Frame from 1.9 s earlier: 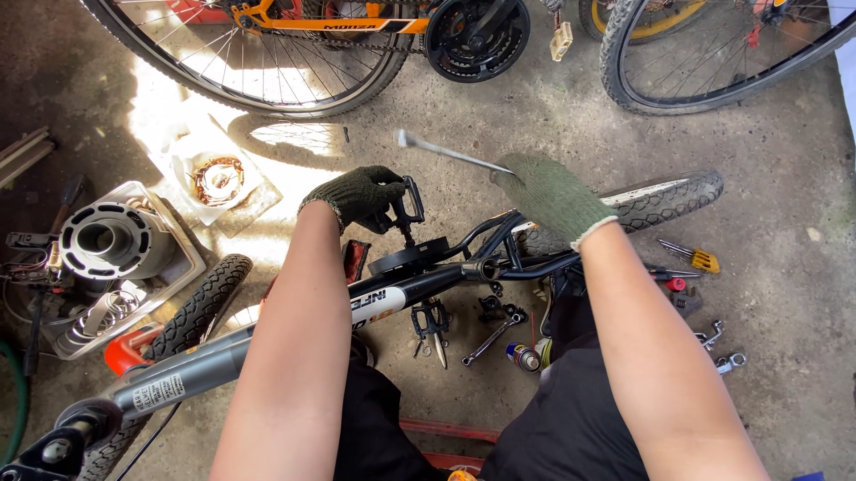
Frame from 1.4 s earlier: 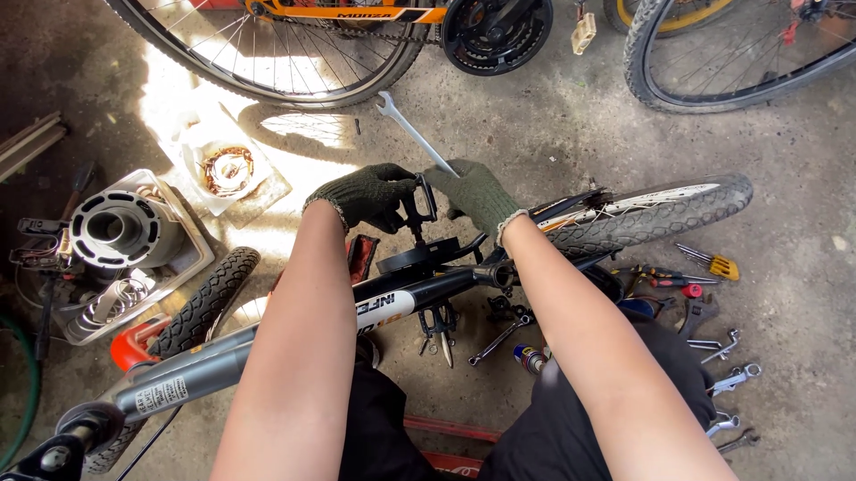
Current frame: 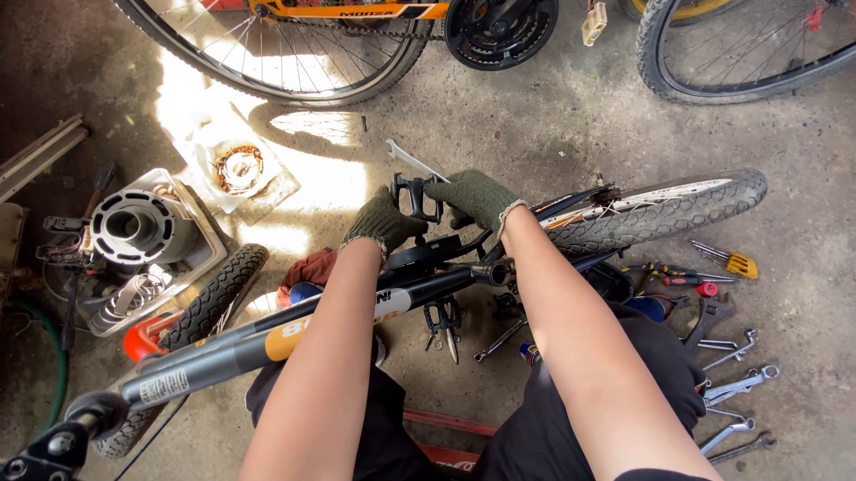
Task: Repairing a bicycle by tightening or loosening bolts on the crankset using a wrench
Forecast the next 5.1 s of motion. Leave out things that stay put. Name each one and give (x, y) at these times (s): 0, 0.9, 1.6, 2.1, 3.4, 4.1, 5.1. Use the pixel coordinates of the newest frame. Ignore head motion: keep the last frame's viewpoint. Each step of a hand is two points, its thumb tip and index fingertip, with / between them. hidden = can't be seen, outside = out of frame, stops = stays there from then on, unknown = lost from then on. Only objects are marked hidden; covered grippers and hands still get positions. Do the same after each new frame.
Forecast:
left hand: (432, 223)/(403, 211) (430, 226)/(407, 222) (429, 230)/(410, 229) (436, 225)/(412, 227) (423, 230)/(402, 231) (427, 221)/(419, 208) (420, 233)/(412, 237)

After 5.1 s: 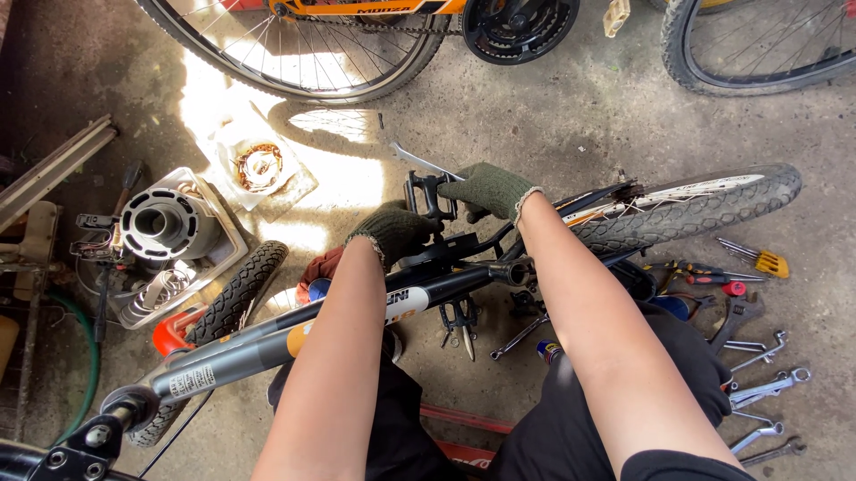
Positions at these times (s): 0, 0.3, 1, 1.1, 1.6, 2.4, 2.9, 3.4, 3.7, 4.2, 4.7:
left hand: (435, 227)/(427, 231) (445, 228)/(427, 230) (442, 227)/(433, 228) (438, 226)/(432, 229) (440, 226)/(434, 223) (448, 249)/(429, 209) (445, 232)/(422, 211) (445, 220)/(418, 209) (452, 226)/(423, 218) (445, 231)/(428, 234) (448, 233)/(424, 236)

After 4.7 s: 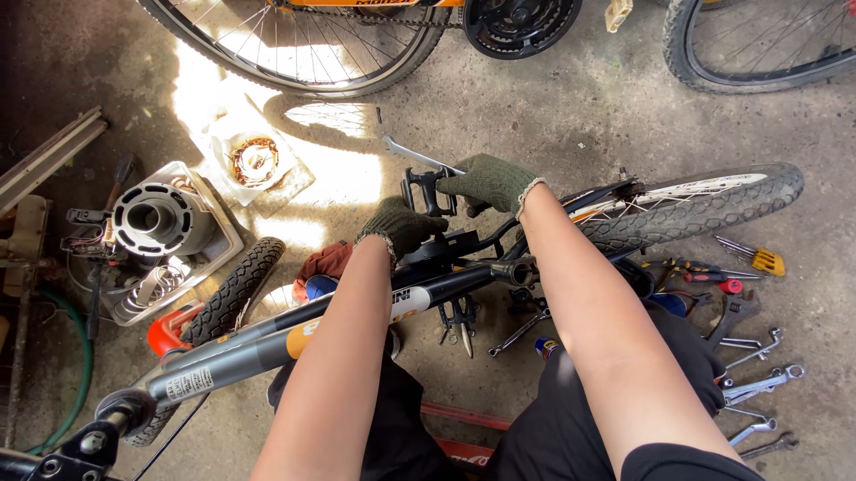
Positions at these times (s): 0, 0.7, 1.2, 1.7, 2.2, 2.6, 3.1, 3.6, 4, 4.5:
left hand: (443, 227)/(418, 231) (442, 228)/(422, 225) (439, 231)/(422, 226) (483, 271)/(481, 246) (427, 250)/(414, 236) (450, 224)/(416, 205) (443, 224)/(415, 200) (446, 225)/(422, 200) (444, 221)/(427, 209) (432, 219)/(433, 210)
right hand: (439, 186)/(454, 193) (440, 188)/(452, 193) (441, 190)/(454, 194) (438, 190)/(453, 193) (440, 182)/(455, 187) (433, 185)/(452, 189) (435, 188)/(459, 195) (445, 191)/(473, 200) (438, 190)/(467, 196) (439, 189)/(465, 196)

